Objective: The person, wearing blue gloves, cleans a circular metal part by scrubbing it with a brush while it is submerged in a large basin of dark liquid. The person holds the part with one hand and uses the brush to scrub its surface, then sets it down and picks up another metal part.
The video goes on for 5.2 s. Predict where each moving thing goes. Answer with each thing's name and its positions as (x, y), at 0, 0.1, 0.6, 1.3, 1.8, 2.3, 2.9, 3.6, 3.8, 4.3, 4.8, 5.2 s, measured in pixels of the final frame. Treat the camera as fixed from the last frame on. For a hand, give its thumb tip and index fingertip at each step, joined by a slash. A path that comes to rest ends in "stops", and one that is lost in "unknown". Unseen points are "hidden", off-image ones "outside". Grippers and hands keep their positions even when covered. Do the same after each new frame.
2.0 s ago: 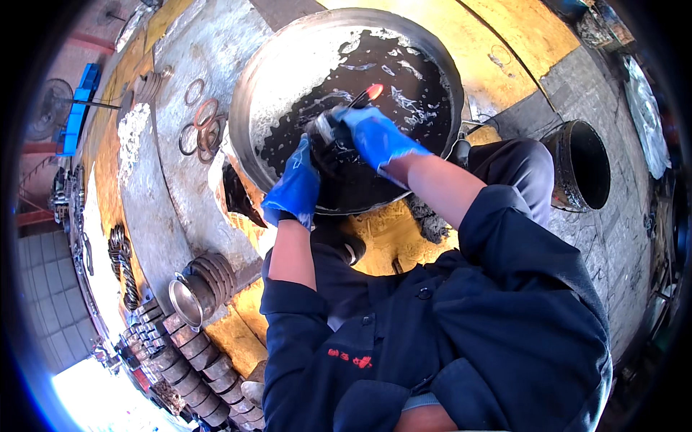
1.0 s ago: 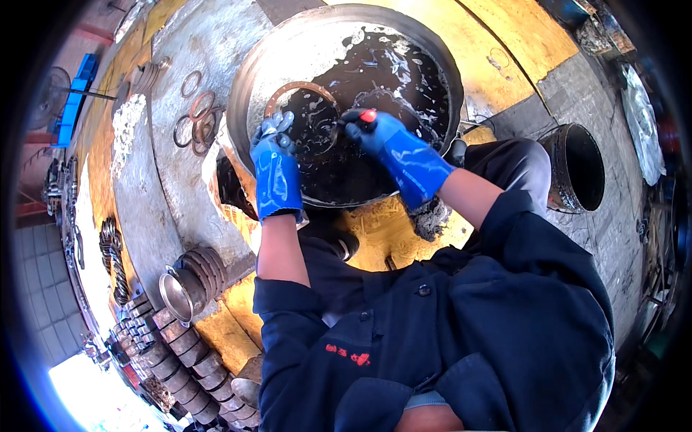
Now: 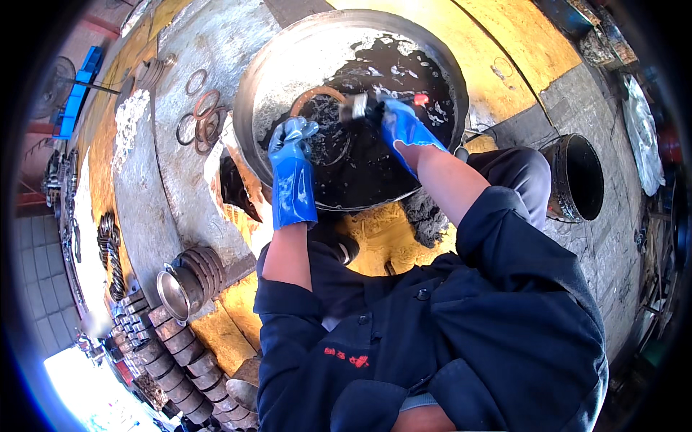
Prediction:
paintbrush with red-tipped black handle: (378, 104) (380, 124) (358, 139) (364, 133) (362, 120) (368, 148) (385, 118) (400, 124) (363, 124) (360, 145) (362, 136) (379, 125)
copper-brown metal ring: (320, 125) (318, 121) (327, 126) (333, 132) (335, 133) (348, 126) (337, 108) (331, 136) (329, 133) (334, 126) stops
left hand: (296, 121)/(298, 118) (295, 122)/(295, 116) (309, 125)/(311, 119) (322, 120)/(326, 120) (320, 119)/(327, 123) (323, 122)/(327, 124) (299, 122)/(296, 115) (323, 121)/(325, 120) (321, 117)/(323, 118) (319, 117)/(320, 119) (325, 117)/(326, 119) (326, 117)/(328, 119)
right hand: (367, 111)/(364, 105) (369, 129)/(372, 124) (347, 140)/(346, 138) (360, 134)/(360, 133) (363, 123)/(356, 112) (361, 156)/(349, 150) (368, 120)/(366, 120) (395, 124)/(395, 124) (364, 127)/(353, 119) (351, 139)/(348, 137) (366, 139)/(351, 123) (368, 131)/(366, 126)

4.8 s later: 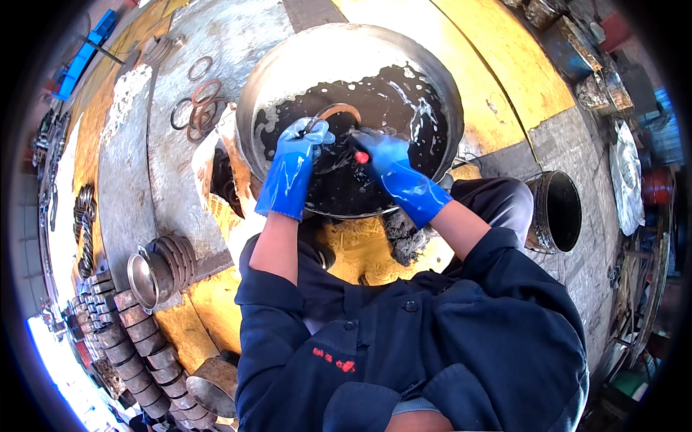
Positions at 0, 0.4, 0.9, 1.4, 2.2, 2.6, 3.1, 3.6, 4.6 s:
paintbrush with red-tipped black handle: (357, 147) (375, 140) (358, 154) (376, 147) (396, 116) (388, 124) (443, 118) (426, 144) (410, 166)
copper-brown metal ring: (334, 137) (336, 134) (340, 131) (303, 125) (334, 141) (361, 133) (375, 121) (346, 92) (331, 112)
left hand: (326, 123)/(326, 125) (327, 123)/(328, 126) (323, 120)/(323, 123) (277, 115)/(285, 114) (290, 125)/(295, 123) (321, 119)/(336, 120) (332, 148)/(339, 146) (317, 126)/(317, 126) (311, 125)/(319, 128)
right hand: (360, 151)/(348, 133) (364, 143)/(362, 138) (351, 153)/(345, 150) (369, 147)/(366, 142) (399, 114)/(396, 109) (404, 117)/(393, 115) (425, 114)/(415, 112) (414, 152)/(415, 153) (400, 169)/(403, 161)

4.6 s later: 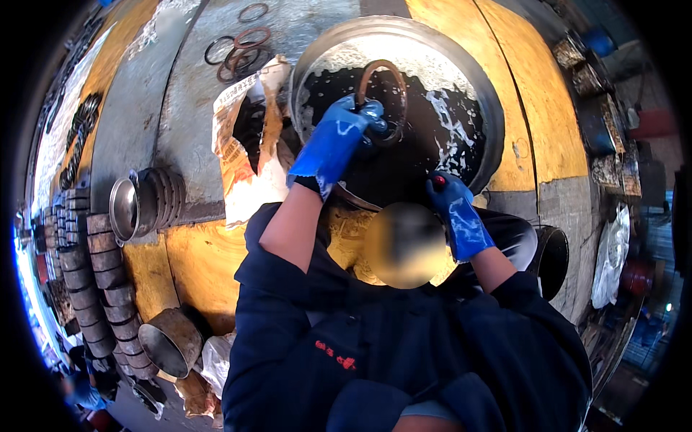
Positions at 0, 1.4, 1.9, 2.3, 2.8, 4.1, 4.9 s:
paintbrush with red-tipped black handle: (438, 181) (418, 184) (417, 188) (414, 194) (412, 186) (405, 179) (383, 146)
copper-brown metal ring: (382, 103) (266, 3) (262, 11) stops
left hand: (379, 109)/(381, 114) (304, 35)/(306, 37) (362, 124)/(343, 99) (347, 126)/(338, 109) (354, 140)/(358, 125) (374, 162)/(367, 155) (362, 140)/(368, 135)
right hand: (428, 181)/(433, 174) (419, 184)/(423, 179) (415, 190)/(420, 184) (414, 197)/(419, 188) (414, 190)/(419, 185) (406, 185)/(411, 179) (384, 149)/(380, 134)

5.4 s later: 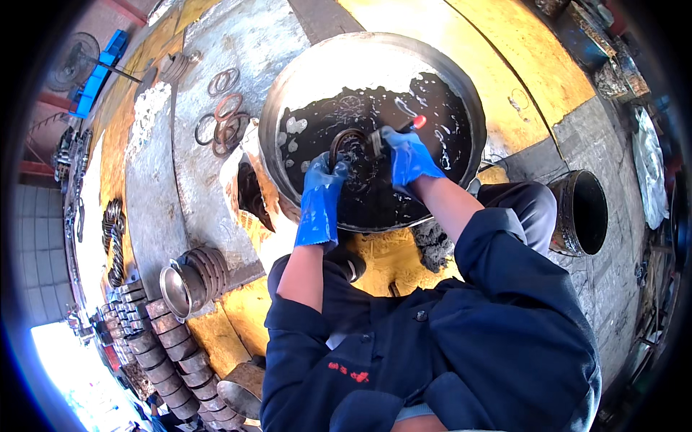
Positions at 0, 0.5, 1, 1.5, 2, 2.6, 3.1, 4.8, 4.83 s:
paintbrush with red-tipped black handle: (391, 134) (338, 159) (400, 144) (364, 150) (361, 164) (394, 151) (360, 163) (391, 157) (385, 155)
copper-brown metal ring: (353, 160) (334, 155) (348, 156) (341, 172) (343, 184) (344, 158) (333, 153) (344, 163) (343, 165)
left hand: (345, 166)/(343, 159) (329, 162)/(327, 154) (342, 162)/(338, 156) (330, 176)/(336, 165) (332, 166)/(336, 176) (318, 161)/(329, 159) (317, 155)/(326, 154) (335, 145)/(335, 152) (333, 148)/(334, 154)
right hand: (382, 127)/(377, 134) (335, 155)/(329, 150) (395, 133)/(393, 131) (364, 142)/(355, 141) (349, 171)/(347, 173) (388, 158)/(391, 151) (350, 174)/(351, 171) (381, 165)/(382, 160) (374, 164)/(373, 156)

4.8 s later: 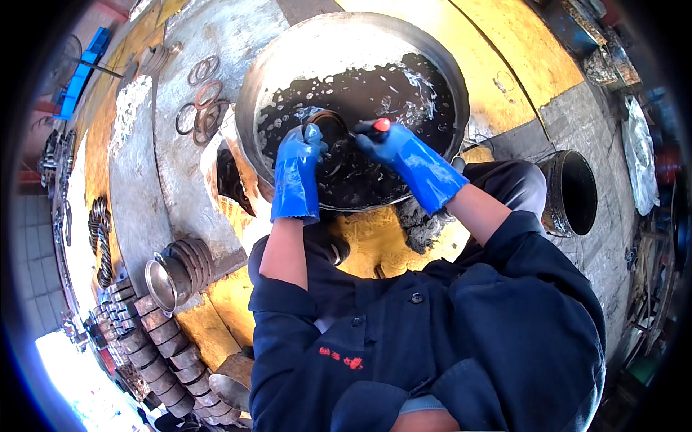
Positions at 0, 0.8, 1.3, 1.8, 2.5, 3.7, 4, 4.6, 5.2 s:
paintbrush with red-tipped black handle: (369, 132) (365, 119) (360, 151) (375, 125) (405, 120) (352, 147) (355, 141) (365, 135) (358, 137)
copper-brown metal ring: (325, 143) (336, 136) (326, 130) (327, 112) (338, 144) (317, 127) (321, 128) (334, 131) (333, 135)
left hand: (315, 124)/(316, 131) (326, 132)/(318, 126) (312, 130)/(309, 122) (291, 118)/(309, 116) (331, 134)/(332, 130) (303, 121)/(304, 115) (313, 121)/(314, 117) (330, 127)/(332, 120) (330, 127)/(331, 122)
right hand: (358, 140)/(357, 133) (355, 132)/(352, 127) (362, 147)/(354, 148) (362, 129)/(364, 132) (395, 123)/(393, 120) (358, 136)/(350, 140) (353, 138)/(353, 139) (358, 132)/(361, 136) (362, 142)/(359, 130)

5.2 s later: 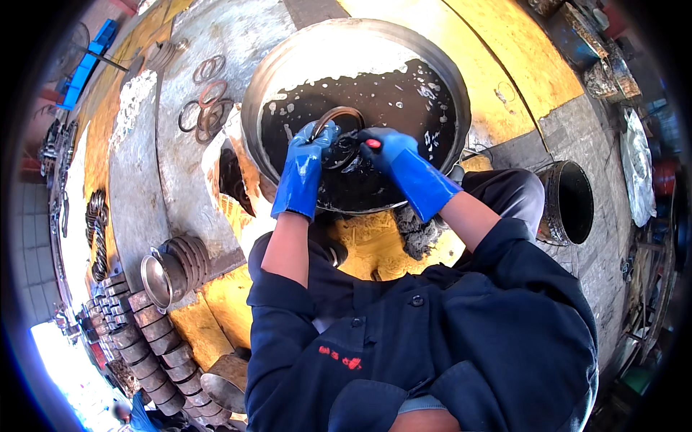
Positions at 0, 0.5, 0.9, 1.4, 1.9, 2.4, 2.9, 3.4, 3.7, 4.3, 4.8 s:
paintbrush with red-tipped black handle: (361, 141) (383, 136) (353, 158) (380, 113) (360, 118) (363, 158) (365, 144) (364, 110) (395, 122) (376, 137) (369, 126)
copper-brown metal ring: (336, 138) (348, 144) (332, 153) (347, 139) (332, 155) (329, 149) (318, 138) (327, 144) (332, 131) (339, 131) (338, 135)
left hand: (334, 130)/(335, 126) (341, 143)/(333, 128) (330, 149)/(332, 147) (338, 146)/(343, 138) (313, 157)/(318, 146) (318, 141)/(325, 137) (298, 131)/(306, 128) (311, 131)/(317, 130) (307, 128)/(313, 126) (331, 126)/(336, 124) (336, 126)/(339, 121)
right hand: (365, 146)/(362, 135) (377, 140)/(374, 135) (353, 166)/(349, 159) (369, 115)/(365, 112) (358, 113)/(347, 116) (362, 163)/(358, 160) (363, 145)/(357, 139) (371, 107)/(368, 108) (375, 122)/(371, 124) (360, 143)/(358, 142) (367, 130)/(363, 121)

